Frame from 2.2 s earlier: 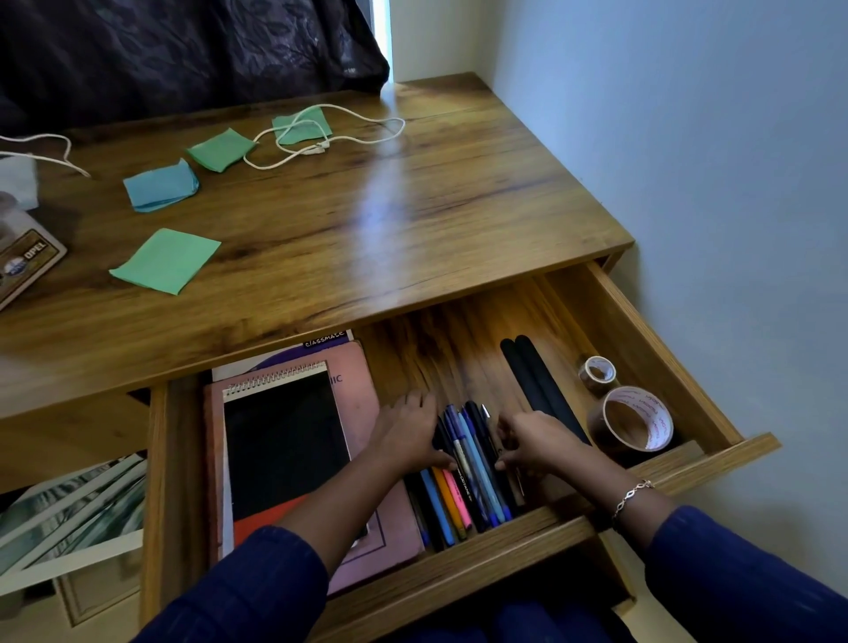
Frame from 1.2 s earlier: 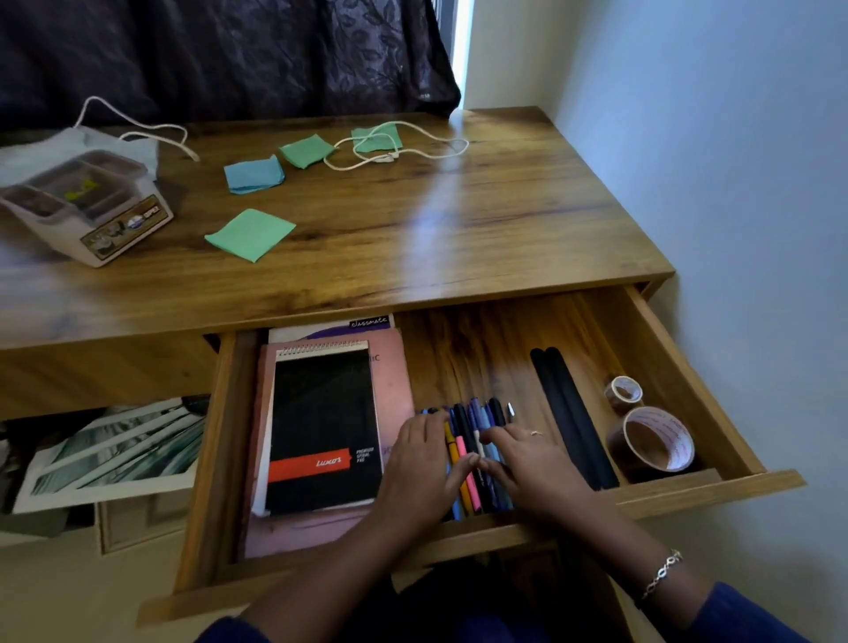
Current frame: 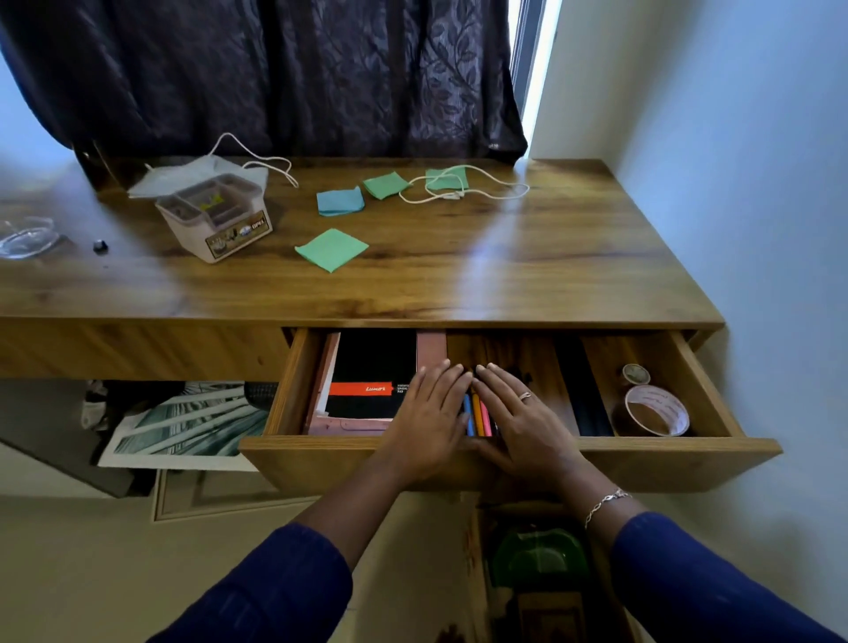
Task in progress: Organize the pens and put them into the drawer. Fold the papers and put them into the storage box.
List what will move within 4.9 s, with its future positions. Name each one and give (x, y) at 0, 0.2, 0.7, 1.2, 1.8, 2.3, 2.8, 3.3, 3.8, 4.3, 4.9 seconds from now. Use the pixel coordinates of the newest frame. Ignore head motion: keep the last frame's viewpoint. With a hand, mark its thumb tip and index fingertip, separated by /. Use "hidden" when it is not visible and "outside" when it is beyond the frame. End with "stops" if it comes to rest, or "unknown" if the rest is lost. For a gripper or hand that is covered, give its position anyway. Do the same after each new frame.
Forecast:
wooden desk drawer: (510, 418) (504, 396) (494, 359) (484, 343) (390, 328) hidden hidden hidden hidden hidden hidden
white data cable: (262, 159) (262, 159) (262, 159) (262, 159) (262, 159) (262, 159) (262, 159) (260, 152) (260, 158) (280, 169) (248, 151)
left hand: (470, 414)/(464, 382) (476, 401)/(460, 353) (455, 332)/(447, 290) (438, 326)/(448, 289) (345, 268)/(327, 236) (261, 227)/(248, 187) (181, 181)/(166, 155) (143, 171)/(148, 177) (140, 164)/(145, 162) (168, 168)/(176, 168) (181, 173)/(189, 171)
right hand: (463, 424)/(479, 383) (457, 404)/(474, 350) (471, 361)/(468, 318) (450, 320)/(456, 296) (339, 255)/(359, 247) (270, 229)/(270, 207) (198, 184)/(200, 169) (188, 157)/(182, 152) (209, 136)/(209, 137) (252, 169)/(252, 167) (252, 180)/(257, 172)

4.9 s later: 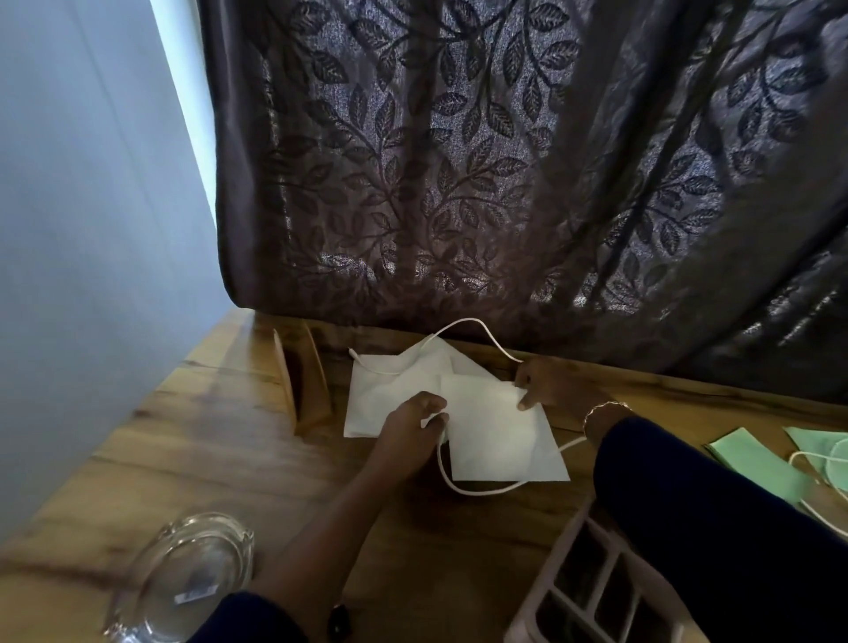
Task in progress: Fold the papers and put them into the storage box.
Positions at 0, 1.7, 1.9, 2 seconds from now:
white paper napkin: (501, 430) (398, 416) (448, 399) (469, 397)
white data cable: (517, 359) (512, 486) stops
left hand: (440, 410)/(442, 397) (323, 393)/(387, 383) (371, 391)/(410, 394) (388, 391)/(419, 401)
right hand: (517, 407)/(515, 385) (436, 374)/(434, 357) (472, 364)/(467, 351) (489, 363)/(488, 352)

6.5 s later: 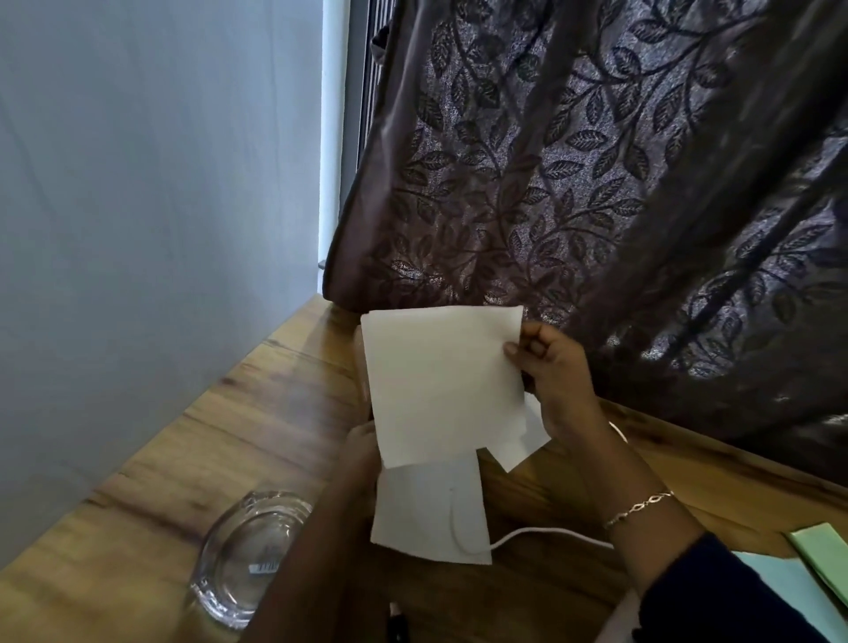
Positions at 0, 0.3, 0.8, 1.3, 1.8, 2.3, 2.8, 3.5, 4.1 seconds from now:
white paper napkin: (444, 382) (451, 377) (420, 409) (424, 416) (407, 405) (466, 425) (462, 487) hidden hidden
white paper napkin: (431, 506) (362, 390) hidden hidden hidden hidden hidden hidden hidden
white paper napkin: (522, 437) (522, 437) (522, 437) (522, 437) (516, 414) (543, 400) (589, 373) (463, 491) (563, 430)
left hand: (399, 433)/(411, 436) (365, 370)/(380, 369) (382, 364)/(321, 306) (366, 368)/(393, 380) (377, 372)/(378, 359) (432, 406)/(435, 389) (428, 450)/(424, 436) (422, 440)/(422, 418) (510, 386)/(488, 317)
right hand: (504, 345)/(501, 329) (509, 330)/(507, 309) (471, 358)/(470, 346) (465, 367)/(461, 361) (564, 392)/(553, 399) (545, 413)/(555, 412) (631, 356)/(629, 342) (513, 478)/(515, 459) (560, 395)/(565, 372)

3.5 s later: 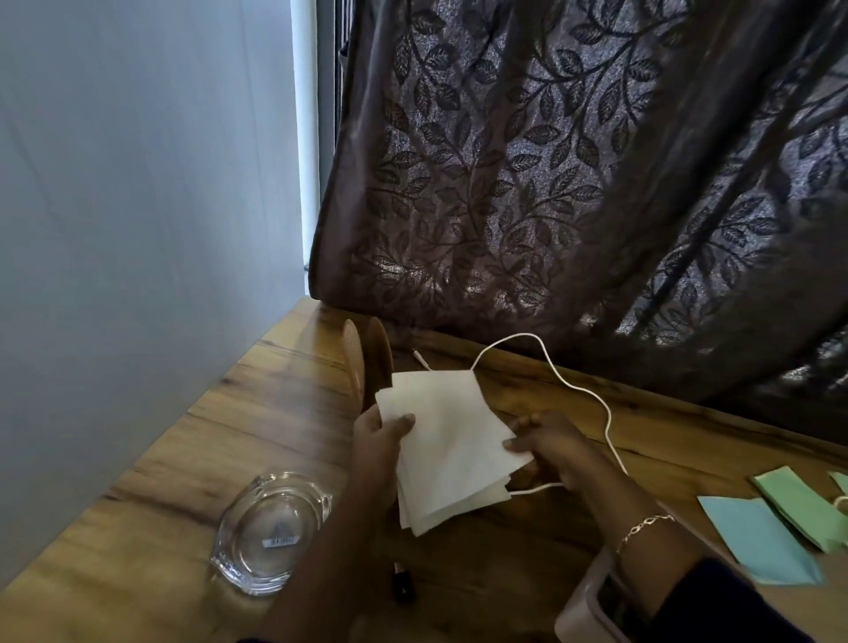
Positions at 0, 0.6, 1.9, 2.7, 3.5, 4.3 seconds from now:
white paper napkin: (448, 441) (523, 374) (532, 407) (543, 351) (557, 347) (554, 375)
left hand: (413, 417)/(412, 398) (489, 361)/(466, 300) (503, 390)/(501, 369) (487, 337)/(484, 327) (467, 324)/(496, 335) (516, 381)/(521, 358)
right hand: (500, 447)/(502, 431) (536, 366)/(538, 344) (549, 392)/(543, 366) (587, 371)/(549, 362) (576, 364)/(567, 353) (561, 390)/(555, 363)

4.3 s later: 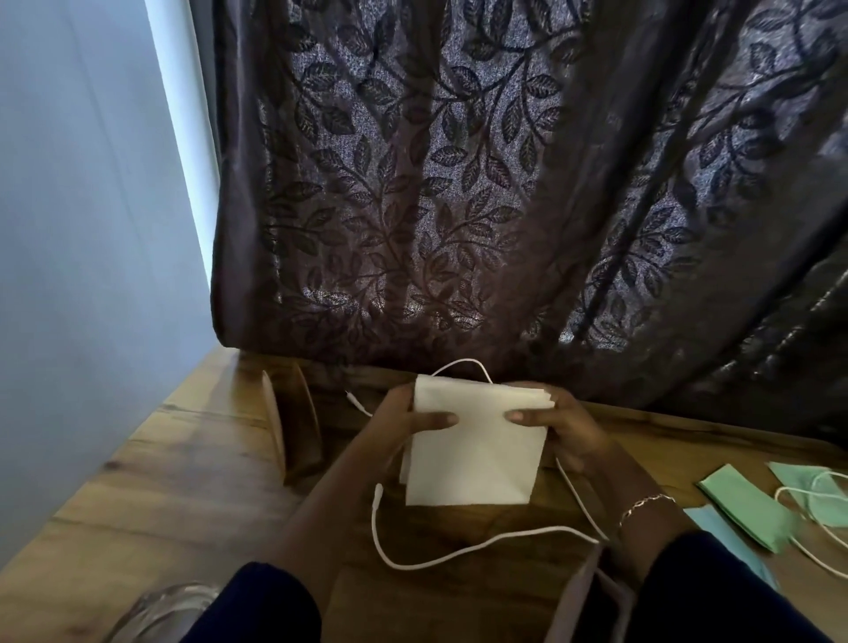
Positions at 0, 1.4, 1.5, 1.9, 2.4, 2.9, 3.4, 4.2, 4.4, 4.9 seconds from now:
white paper napkin: (474, 441) (472, 418) (463, 426) (443, 428) (430, 434) (465, 443) (386, 385) (295, 420) stops
brown semicircular napkin holder: (292, 422) (292, 422) (292, 422) (292, 422) (292, 422) (292, 422) (295, 412) (287, 423) (280, 422) (276, 429)
left hand: (454, 422)/(457, 396) (450, 428)/(455, 412) (449, 423)/(454, 411) (430, 417)/(457, 416) (409, 388)/(439, 410) (419, 452)/(416, 442) (275, 396)/(270, 383) (270, 420)/(276, 392) (259, 419)/(272, 398) (241, 418)/(251, 396)
right hand: (502, 428)/(494, 395) (514, 367)/(508, 361) (497, 388)/(486, 380) (467, 474)/(444, 467) (488, 461)/(460, 442) (479, 428)/(470, 410) (394, 377)/(400, 359) (281, 383)/(308, 379) (276, 368)/(307, 377) (277, 407)/(336, 378)

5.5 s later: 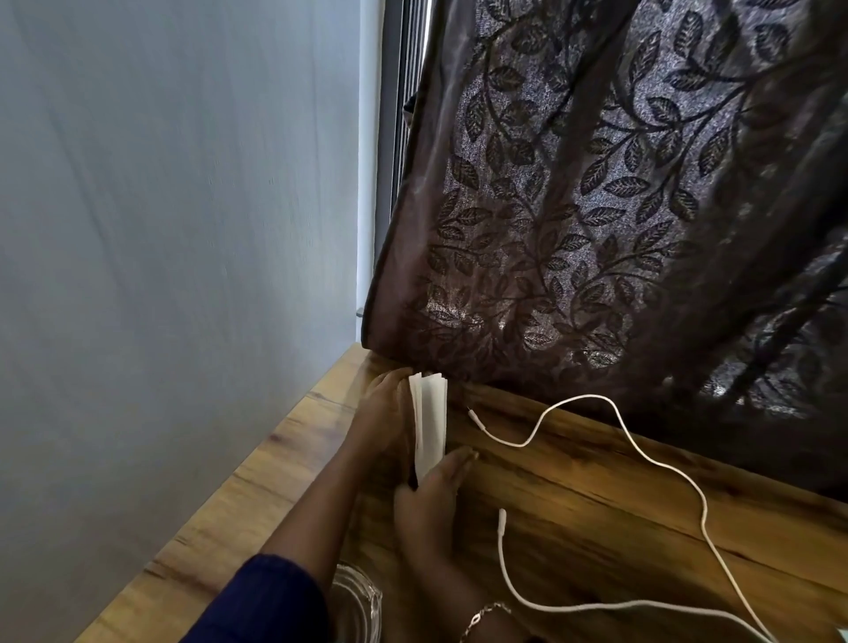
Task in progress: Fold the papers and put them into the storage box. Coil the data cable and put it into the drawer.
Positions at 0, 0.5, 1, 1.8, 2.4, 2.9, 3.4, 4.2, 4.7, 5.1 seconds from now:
white paper napkin: (429, 422) (432, 423) (419, 398) (376, 366) (383, 367) stops
brown semicircular napkin holder: (412, 437) (415, 439) (404, 424) (385, 402) stops
white data cable: (662, 465) (662, 465) (662, 465) (662, 465) (662, 465) (662, 465) (647, 458) (760, 431) outside outside
left hand: (403, 394)/(408, 367) (394, 400)/(402, 370) (383, 400)/(388, 363) (332, 426)/(344, 379) (390, 456)/(389, 409) (522, 547)/(487, 546) (566, 525)/(559, 522) (815, 507)/outside outside outside
right hand: (408, 485)/(468, 444) (435, 493)/(449, 462) (414, 427)/(466, 392) (405, 407)/(405, 365) (474, 426)/(477, 384) (599, 573)/(586, 528) (627, 549)/(599, 499) outside outside unknown

